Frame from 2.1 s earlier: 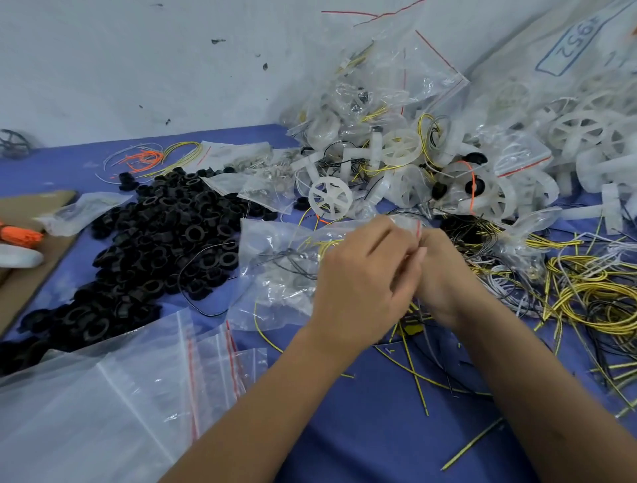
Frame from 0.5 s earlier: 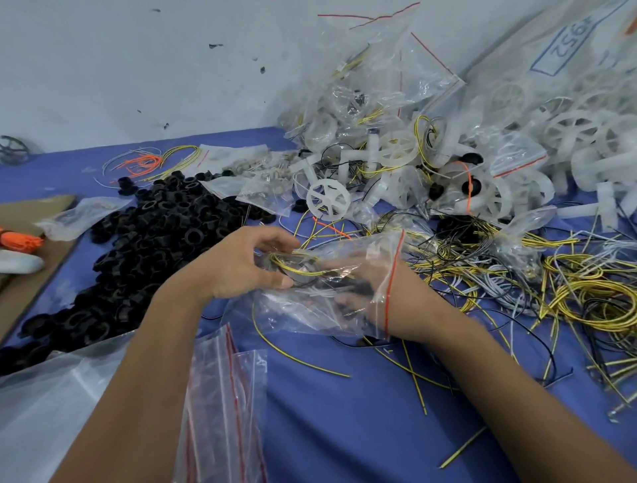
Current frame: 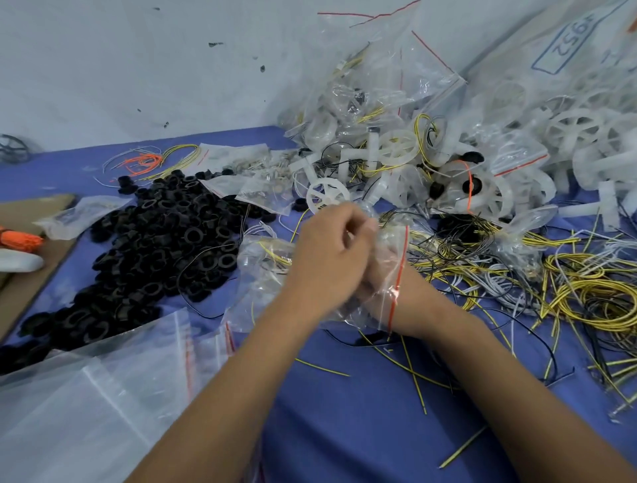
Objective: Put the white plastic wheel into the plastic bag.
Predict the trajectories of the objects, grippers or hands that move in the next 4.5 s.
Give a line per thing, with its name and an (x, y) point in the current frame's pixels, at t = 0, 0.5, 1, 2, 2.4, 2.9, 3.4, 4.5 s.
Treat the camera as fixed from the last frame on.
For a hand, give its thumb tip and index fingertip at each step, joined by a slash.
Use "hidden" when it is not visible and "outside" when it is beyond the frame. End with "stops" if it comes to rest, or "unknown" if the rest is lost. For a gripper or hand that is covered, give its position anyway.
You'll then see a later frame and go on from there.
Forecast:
clear zip bag with red seal: (299, 279) (293, 281) (288, 280) (314, 280) (307, 280) (295, 281) (283, 280) (279, 280)
white spoked plastic wheel: (461, 187) (461, 187) (461, 187) (469, 196) (466, 194) (399, 198) (394, 200) (375, 236)
bundle of yellow and black wires: (276, 259) (282, 255) (283, 254) (299, 258) (293, 257) (285, 257) (265, 256) (263, 254)
left hand: (370, 223)/(368, 236) (357, 240)/(356, 251) (368, 233)/(359, 247) (405, 282)/(396, 285) (383, 273)/(384, 269) (367, 260)/(362, 243) (349, 243)/(348, 251) (344, 238)/(343, 240)

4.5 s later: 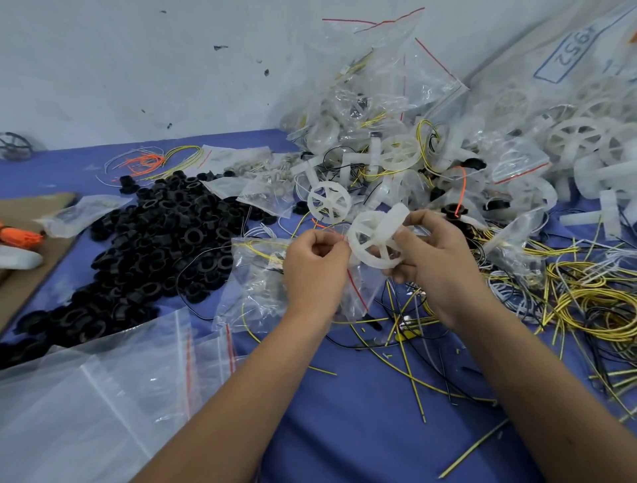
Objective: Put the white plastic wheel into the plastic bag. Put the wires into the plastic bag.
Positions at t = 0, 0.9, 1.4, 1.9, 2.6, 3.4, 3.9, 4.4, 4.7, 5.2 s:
clear zip bag with red seal: (279, 282) (295, 281) (297, 280) (294, 287) (295, 286) (273, 287) (272, 289) (275, 285) (278, 285) (291, 284)
white spoked plastic wheel: (376, 239) (318, 268) (319, 279) (289, 283) (288, 293) (271, 283) (268, 287) (274, 287) (275, 287) (279, 291)
white spoked plastic wheel: (329, 201) (329, 201) (329, 201) (329, 201) (329, 201) (330, 199) (390, 207) (369, 249) (383, 235) (309, 274)
bundle of yellow and black wires: (263, 256) (270, 261) (276, 261) (243, 273) (249, 268) (238, 260) (235, 263) (234, 264) (232, 266) (244, 266)
left hand: (345, 241)/(344, 243) (407, 242)/(410, 236) (414, 256)/(421, 250) (404, 244)/(408, 236) (391, 257)/(395, 256) (333, 241)/(348, 230) (343, 244)/(342, 241) (343, 223)/(344, 223) (369, 224)/(367, 226) (404, 233)/(404, 230)
right hand: (393, 226)/(393, 231) (372, 262)/(367, 263) (371, 274)/(380, 275) (353, 287)/(344, 260) (427, 222)/(412, 219) (352, 223)/(328, 202) (410, 208)/(401, 200) (383, 247)/(379, 243) (360, 251)/(362, 227) (363, 269)/(349, 259)

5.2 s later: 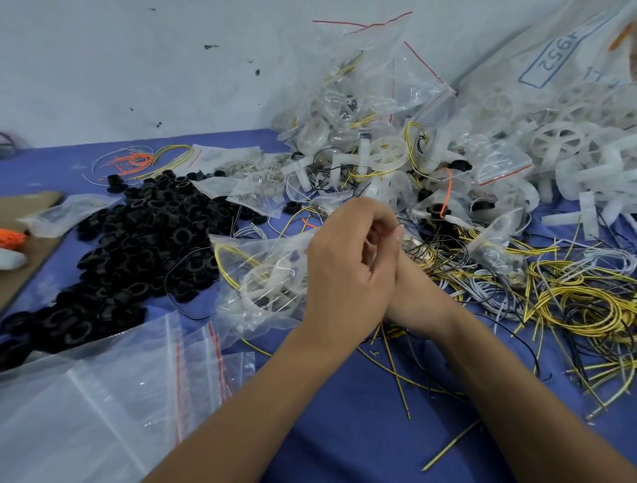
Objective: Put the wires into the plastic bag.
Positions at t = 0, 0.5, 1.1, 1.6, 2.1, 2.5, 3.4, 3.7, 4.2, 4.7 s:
clear zip bag with red seal: (279, 284) (296, 278) (310, 274) (310, 276) (318, 275) (330, 293) (332, 365) (340, 361) (351, 356) (343, 349)
white spoked plastic wheel: (265, 290) (252, 283) (261, 294) (288, 306) (322, 301) (342, 316) (368, 395) (372, 387) (378, 374) (366, 356)
white spoked plastic wheel: (297, 274) (295, 279) (293, 283) (292, 281) (294, 265) (302, 285) (300, 408) (305, 384) (315, 364) (303, 353)
bundle of yellow and black wires: (232, 266) (234, 263) (244, 289) (252, 309) (272, 318) (287, 347) (365, 444) (352, 442) (348, 440) (342, 426)
left hand: (389, 233)/(389, 230) (346, 212)/(343, 220) (311, 229)/(308, 237) (324, 240)/(299, 236) (307, 235)/(302, 244) (338, 248)/(333, 260) (276, 214)/(275, 240) (276, 197)/(292, 239) (287, 243)/(284, 268) (286, 244)/(290, 260)
right hand: (350, 269)/(336, 259) (345, 278)/(342, 282) (387, 202)/(341, 241) (385, 219)/(381, 221) (364, 222)/(384, 201) (368, 240)/(372, 228) (316, 278)/(320, 292) (347, 251)/(343, 259) (383, 234)/(379, 250) (369, 239)/(367, 265)

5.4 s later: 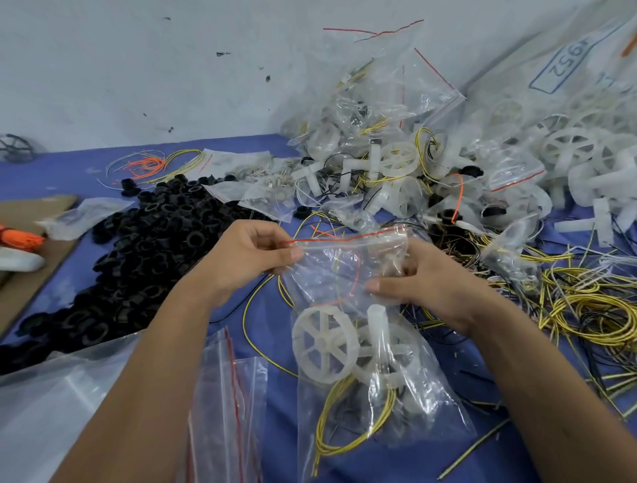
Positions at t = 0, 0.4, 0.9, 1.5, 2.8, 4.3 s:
clear zip bag with red seal: (363, 344) (367, 335) (370, 340) (376, 347) stops
bundle of yellow and black wires: (353, 415) (356, 403) stops
left hand: (301, 256)/(295, 255) (292, 255)/(286, 239) (306, 238)/(300, 220) (371, 246)/(368, 240) (361, 241)/(361, 246) (355, 250)/(357, 254)
right hand: (365, 286)/(363, 260) (392, 231)/(387, 252) (385, 239)/(391, 239) (379, 236)/(379, 237) (374, 239)/(372, 244) (367, 251)/(364, 252)

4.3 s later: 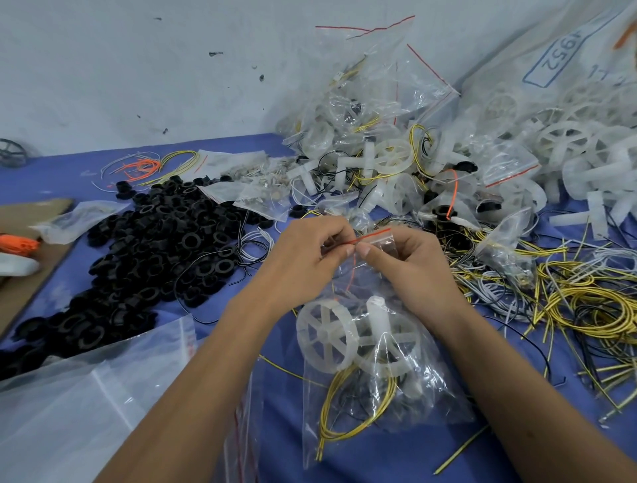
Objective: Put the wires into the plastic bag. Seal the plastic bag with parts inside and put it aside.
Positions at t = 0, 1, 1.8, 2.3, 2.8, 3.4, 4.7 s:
clear zip bag with red seal: (370, 344) (371, 341) (371, 339) (371, 337) (373, 333) (383, 319) (316, 68)
white spoked plastic wheel: (385, 342) (389, 342) (388, 342) (390, 342) (393, 342) (407, 346) hidden
white spoked plastic wheel: (327, 335) (330, 331) (332, 330) (333, 329) (335, 327) (349, 321) hidden
left hand: (349, 248)/(351, 252) (338, 252)/(335, 253) (321, 244)/(322, 246) (315, 245)/(317, 245) (305, 241)/(301, 240) (356, 275)/(349, 286) (256, 79)/(261, 108)
right hand: (361, 248)/(358, 250) (366, 244)/(365, 246) (375, 236)/(375, 237) (376, 235)/(377, 236) (384, 232)/(384, 231) (407, 214)/(404, 222) (306, 51)/(324, 72)

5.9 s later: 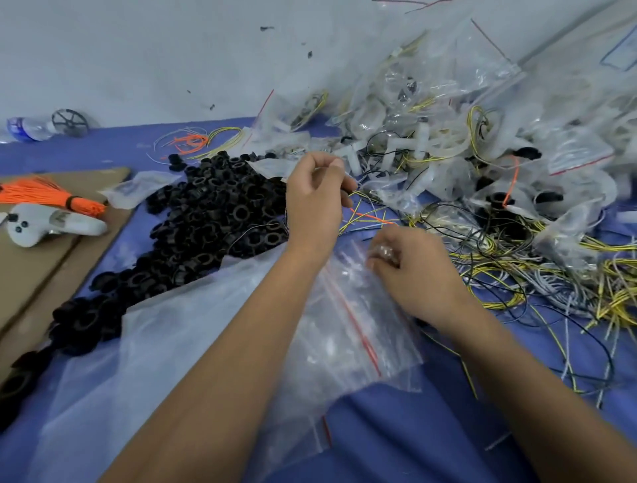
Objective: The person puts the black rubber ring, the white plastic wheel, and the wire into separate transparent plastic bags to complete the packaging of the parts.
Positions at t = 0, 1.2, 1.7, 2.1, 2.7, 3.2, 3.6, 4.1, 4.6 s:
clear zip bag with red seal: (318, 304) (309, 268) (297, 283) (296, 280) (298, 267) (330, 266) (330, 263) (334, 260) (338, 263)
empty clear zip bag: (214, 344) (240, 335) stops
black rubber ring: hidden hidden hidden hidden hidden hidden hidden (448, 197) (423, 245)
left hand: (335, 168)/(341, 172) (383, 216)/(380, 239) (390, 234)/(379, 257) (370, 234)/(378, 255) (389, 233)/(388, 254) (366, 231)/(369, 244) (411, 241)/(394, 250) (406, 232)/(396, 252) (414, 214)/(411, 253)
right hand: (378, 260)/(371, 256) (403, 248)/(404, 247) (402, 249)/(398, 250) (385, 244)/(386, 249) (386, 250)/(395, 252) (421, 234)/(434, 236) (510, 221)/(493, 200) (459, 210)/(458, 180) (444, 245)/(428, 235)

